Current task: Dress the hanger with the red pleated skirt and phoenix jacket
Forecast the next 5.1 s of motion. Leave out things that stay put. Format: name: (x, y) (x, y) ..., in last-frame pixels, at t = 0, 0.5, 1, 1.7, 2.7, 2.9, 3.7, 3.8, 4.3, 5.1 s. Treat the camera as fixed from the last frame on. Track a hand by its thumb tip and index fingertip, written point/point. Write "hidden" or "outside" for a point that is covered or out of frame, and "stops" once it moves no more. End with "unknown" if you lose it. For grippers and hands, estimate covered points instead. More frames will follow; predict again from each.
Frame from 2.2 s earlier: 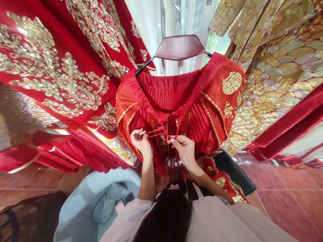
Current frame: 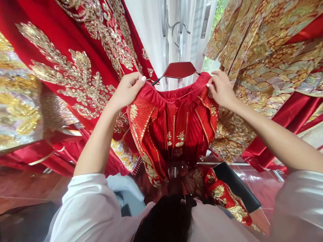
left hand: (148, 79)/(141, 87) (150, 67)/(138, 72) (142, 75)/(141, 82) (166, 101)/(165, 104) (158, 84)/(161, 85) (171, 91)/(170, 95) (173, 99)/(173, 100) (172, 99)/(173, 99) (167, 97)/(167, 97) (163, 97)/(159, 99)
right hand: (207, 84)/(204, 85) (209, 68)/(207, 72) (209, 82)/(209, 85) (180, 104)/(185, 107) (174, 97)/(187, 108) (173, 88)/(181, 101) (175, 96)/(170, 97) (175, 97)/(171, 99) (182, 94)/(184, 96) (192, 98)/(195, 92)

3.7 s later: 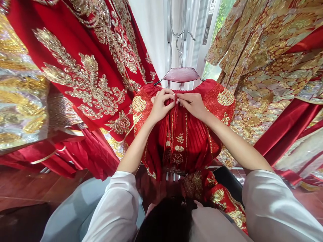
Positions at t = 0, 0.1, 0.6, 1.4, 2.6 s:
left hand: (175, 102)/(175, 103) (175, 102)/(175, 102) (169, 100)/(170, 99) (166, 100)/(162, 101) (150, 91)/(145, 98)
right hand: (178, 99)/(172, 100) (177, 100)/(173, 101) (185, 98)/(186, 99) (194, 102)/(197, 96) (218, 92)/(216, 89)

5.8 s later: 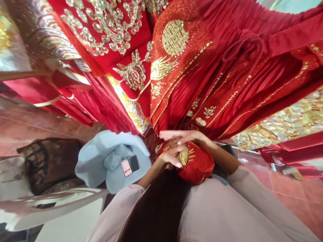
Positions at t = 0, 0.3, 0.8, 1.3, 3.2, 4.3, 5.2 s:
red jacket with gold phoenix embroidery: (191, 161) (187, 158) (166, 137) (178, 123) hidden (173, 97) (195, 86)
left hand: (182, 168)/(186, 157) (182, 160)/(175, 164) (161, 132)/(174, 123) (164, 129)/(164, 115) (153, 106)/(149, 59) outside/(166, 27) outside/(210, 1)
right hand: (180, 144)/(166, 141) (185, 150)/(181, 153) (180, 135)/(174, 131) (194, 125)/(186, 103) (143, 72)/(170, 81) (187, 7)/(188, 38) (232, 16)/(221, 39)

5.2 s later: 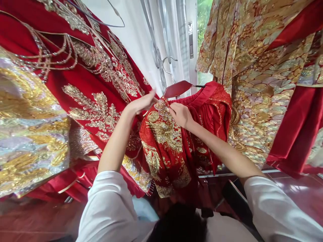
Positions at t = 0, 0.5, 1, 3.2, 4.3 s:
red jacket with gold phoenix embroidery: (164, 143) (164, 140) (163, 136) hidden (169, 121)
left hand: (162, 99)/(159, 105) (169, 97)/(168, 97) (173, 96)/(173, 94) unknown
right hand: (169, 107)/(171, 113) (195, 85)/(195, 94) (182, 95)/(193, 96) unknown

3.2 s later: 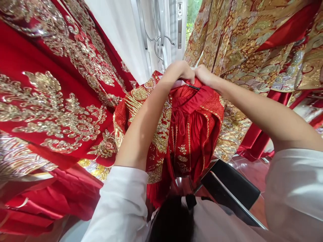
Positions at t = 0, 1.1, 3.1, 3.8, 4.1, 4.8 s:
red jacket with gold phoenix embroidery: hidden (157, 118) (174, 130) (174, 132) (173, 125) (174, 127)

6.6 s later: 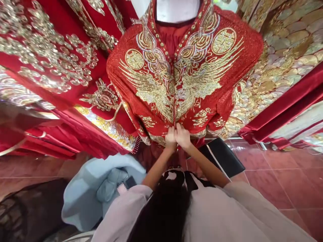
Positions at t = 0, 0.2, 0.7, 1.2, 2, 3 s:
left hand: (176, 136)/(179, 136) (175, 129)/(175, 128) (159, 145)/(159, 146) (168, 143)/(167, 145) (174, 141)/(169, 137) (175, 142)/(171, 140)
right hand: (177, 134)/(175, 134) (177, 127)/(176, 124) (190, 142)/(190, 140) (183, 146)/(184, 143) (176, 144)/(178, 140) (174, 147)/(175, 150)

